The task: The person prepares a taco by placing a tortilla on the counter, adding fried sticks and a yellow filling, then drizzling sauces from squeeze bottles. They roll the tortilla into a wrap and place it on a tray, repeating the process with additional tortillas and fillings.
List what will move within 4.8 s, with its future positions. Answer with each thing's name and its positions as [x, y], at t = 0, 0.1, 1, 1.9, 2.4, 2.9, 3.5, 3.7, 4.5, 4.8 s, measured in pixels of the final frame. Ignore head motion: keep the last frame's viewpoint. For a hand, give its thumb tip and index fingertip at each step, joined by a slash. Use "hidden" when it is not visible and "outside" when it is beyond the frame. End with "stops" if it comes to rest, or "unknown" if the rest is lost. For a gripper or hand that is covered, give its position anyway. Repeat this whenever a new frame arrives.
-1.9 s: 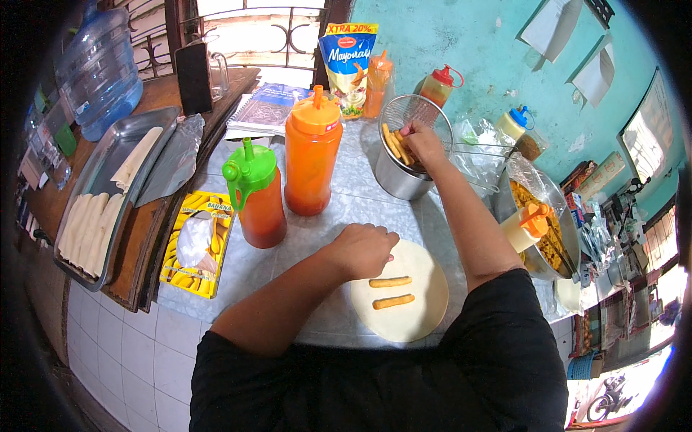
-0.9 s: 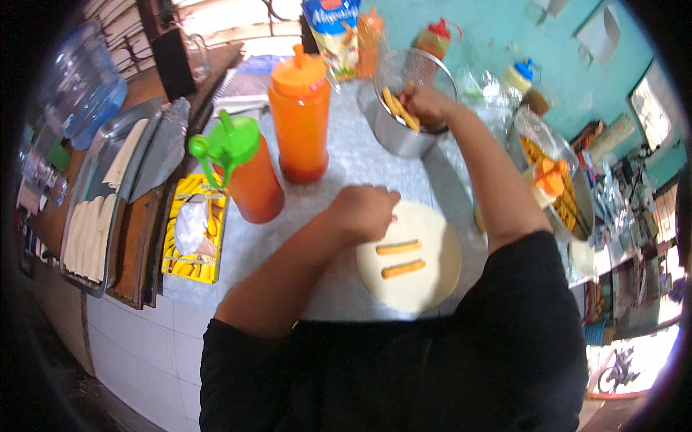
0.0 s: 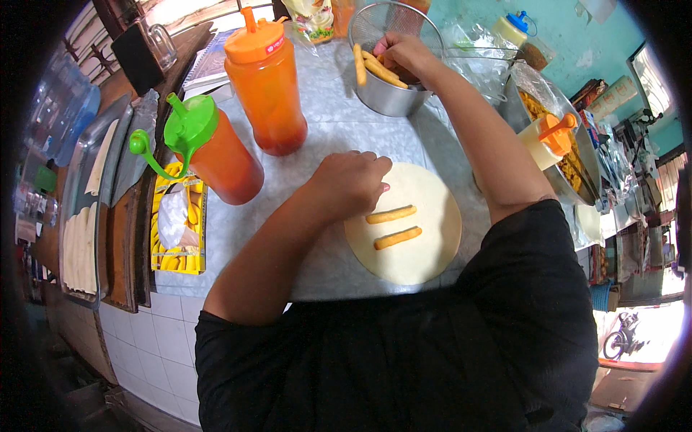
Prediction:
golden fried stick: [359, 65] [339, 104] stops
short fried stick: hidden hidden [426, 163] [425, 208] stops
left hand: [384, 186]/[380, 173] [382, 188]/[381, 173] [379, 182]/[375, 169] [393, 222]/[392, 212] [395, 226]/[398, 210] [400, 230]/[397, 208] [399, 221]/[397, 203] [400, 210]/[400, 194] [395, 201]/[388, 188] [392, 195]/[387, 181]
right hand: [382, 59]/[378, 55] [382, 60]/[378, 56] [432, 165]/[433, 149] [433, 214]/[428, 203] [432, 222]/[426, 203] [409, 79]/[402, 77] [418, 63]/[409, 51] [418, 68]/[410, 61] [422, 70]/[425, 66] [434, 82]/[433, 80]

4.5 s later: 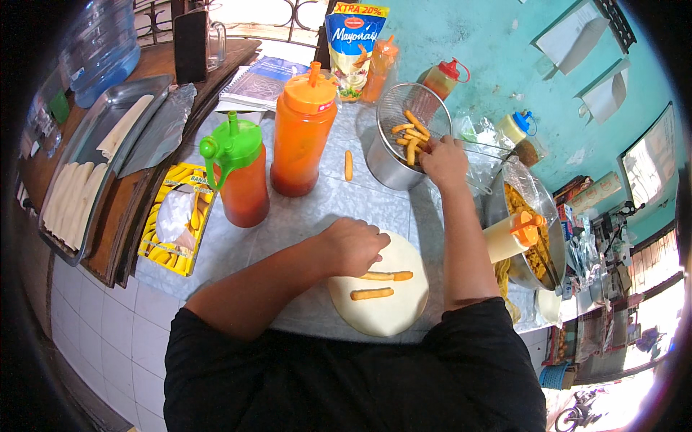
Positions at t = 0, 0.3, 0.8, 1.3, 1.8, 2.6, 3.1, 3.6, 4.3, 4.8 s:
short fried stick: [424, 147] [427, 157] [416, 292] [471, 427] hidden hidden hidden hidden hidden hidden
short fried stick: hidden [404, 143] [404, 143] [404, 143] [404, 143] [414, 254] [406, 293] stops
left hand: [376, 261]/[373, 250] [375, 256]/[373, 243] [379, 261]/[377, 251] [380, 302]/[376, 290] [380, 287]/[372, 275] [379, 301]/[375, 287] [368, 298]/[366, 288] [366, 300]/[365, 287] [368, 300]/[366, 287] [371, 234]/[363, 227]
right hand: [427, 152]/[430, 148] [434, 166]/[434, 164] [426, 298]/[425, 291] [480, 424]/[459, 425] [433, 163]/[427, 152] [416, 260]/[422, 251] [409, 301]/[411, 291] [407, 302]/[405, 292] [405, 300]/[406, 291] [465, 291]/[480, 276]

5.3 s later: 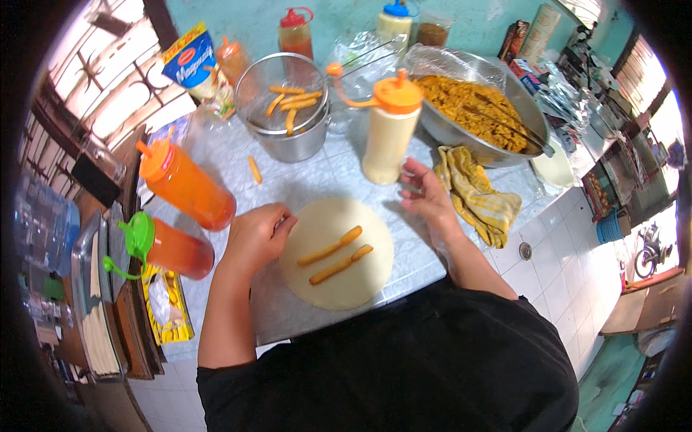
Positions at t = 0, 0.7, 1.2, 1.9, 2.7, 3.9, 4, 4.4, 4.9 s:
metal tongs: [508, 121] [490, 118] [469, 101] [465, 100] [495, 107] [501, 149] [507, 142] [446, 85] [435, 71]
left hand: [292, 221]/[286, 220] [261, 204]/[260, 197] [251, 208]/[248, 204] [249, 212]/[248, 207] [262, 207]/[262, 202] [267, 206]/[266, 200] [266, 206]/[265, 200] [255, 206]/[255, 203] [254, 211]/[254, 209]
right hand: [405, 205]/[408, 163] [520, 139]/[517, 121] [511, 109]/[507, 103] [502, 99]/[498, 94] [541, 115]/[536, 107] [535, 169]/[530, 158] [544, 159]/[539, 150] [480, 80]/[476, 77] [458, 57]/[455, 56]

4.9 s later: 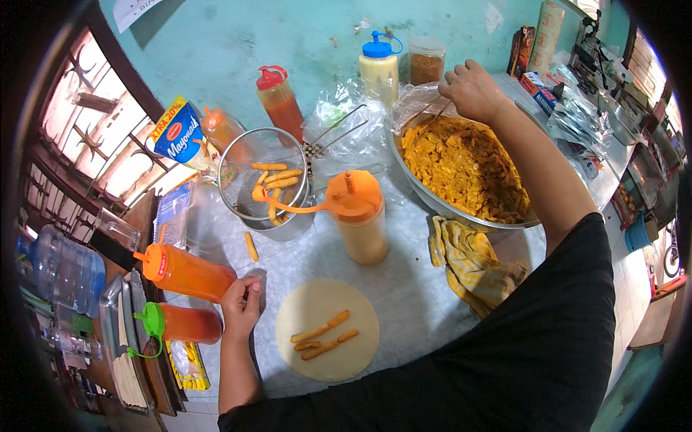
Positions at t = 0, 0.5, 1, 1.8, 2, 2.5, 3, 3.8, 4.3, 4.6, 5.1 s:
metal tongs: [432, 113] [438, 122] [513, 155] [474, 145] [469, 146] [511, 152] [516, 152] [380, 299] [387, 299] [380, 300] [493, 156]
portion of yellow filling: hidden hidden hidden hidden hidden hidden hidden [337, 319] [326, 333] stops
left hand: [255, 284]/[255, 281] [257, 284]/[256, 281] [263, 283]/[264, 279] [260, 286]/[259, 282] [263, 286]/[263, 282] [272, 288]/[270, 282] [283, 300]/[283, 292] [317, 322]/[318, 316] [321, 323]/[320, 319] [317, 326]/[317, 320] [312, 327]/[314, 321]
right hand: [456, 95]/[453, 94] [472, 107]/[469, 106] [548, 167]/[543, 165] [514, 146]/[515, 143] [506, 146]/[507, 143] [545, 171]/[540, 161] [548, 180]/[541, 171] [428, 297]/[416, 288] [434, 295]/[425, 286] [429, 299]/[419, 291] [542, 178]/[534, 163]

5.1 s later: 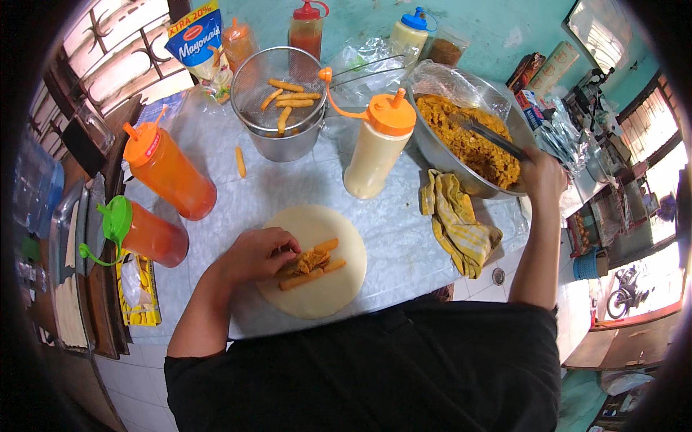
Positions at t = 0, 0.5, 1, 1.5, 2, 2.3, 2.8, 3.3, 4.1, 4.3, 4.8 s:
metal tongs: [489, 135] [461, 114] [500, 147] [457, 122] [472, 178] [386, 234] [381, 230] [388, 229] [396, 230] [390, 236] [507, 144]
left hand: [291, 256]/[294, 251] [288, 250]/[290, 243] [291, 243]/[292, 237] [273, 234]/[277, 228] [291, 238]/[292, 231] [300, 243]/[301, 233] [298, 245]/[300, 235] [294, 242]/[294, 233] [296, 239]/[293, 232] [293, 237]/[292, 230] [279, 232]/[280, 226]
right hand: [527, 162]/[522, 150] [499, 125]/[500, 122] [535, 170]/[533, 157] [492, 123]/[493, 125] [515, 196]/[511, 184] [438, 228]/[434, 223] [433, 228]/[428, 218] [442, 220]/[435, 214] [447, 232]/[439, 221] [442, 234]/[434, 226] [536, 170]/[536, 157]

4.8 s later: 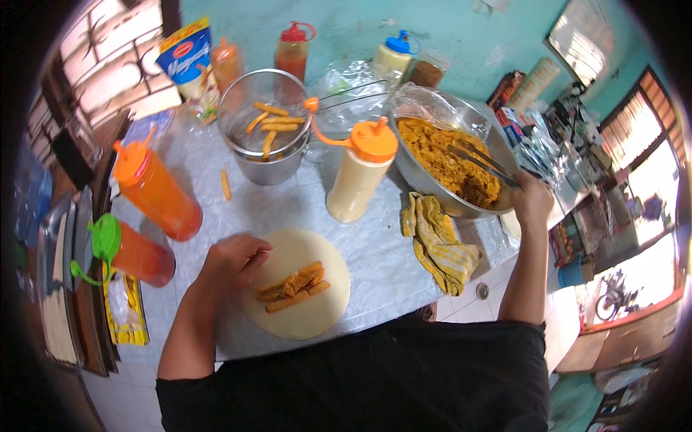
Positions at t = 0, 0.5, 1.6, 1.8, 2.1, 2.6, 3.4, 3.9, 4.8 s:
metal tongs: [483, 163] [444, 167] [459, 171] [448, 169] [470, 166] [458, 168] [351, 247] [361, 250] [329, 256]
portion of yellow filling: hidden hidden hidden hidden hidden hidden [304, 254] [269, 269] [269, 270]
left hand: [262, 257]/[263, 251] [245, 245]/[248, 240] [245, 244]/[247, 241] [245, 244]/[248, 240] [246, 245]/[249, 241] [247, 243]/[249, 239] [267, 247]/[266, 242] [267, 251]/[267, 248] [261, 253]/[264, 247]
right hand: [513, 187]/[513, 174] [478, 181]/[475, 177] [492, 186]/[492, 185] [481, 185]/[479, 182] [503, 186]/[498, 181] [492, 187]/[489, 184] [391, 251]/[382, 251] [397, 257]/[388, 256] [383, 246]/[371, 237]

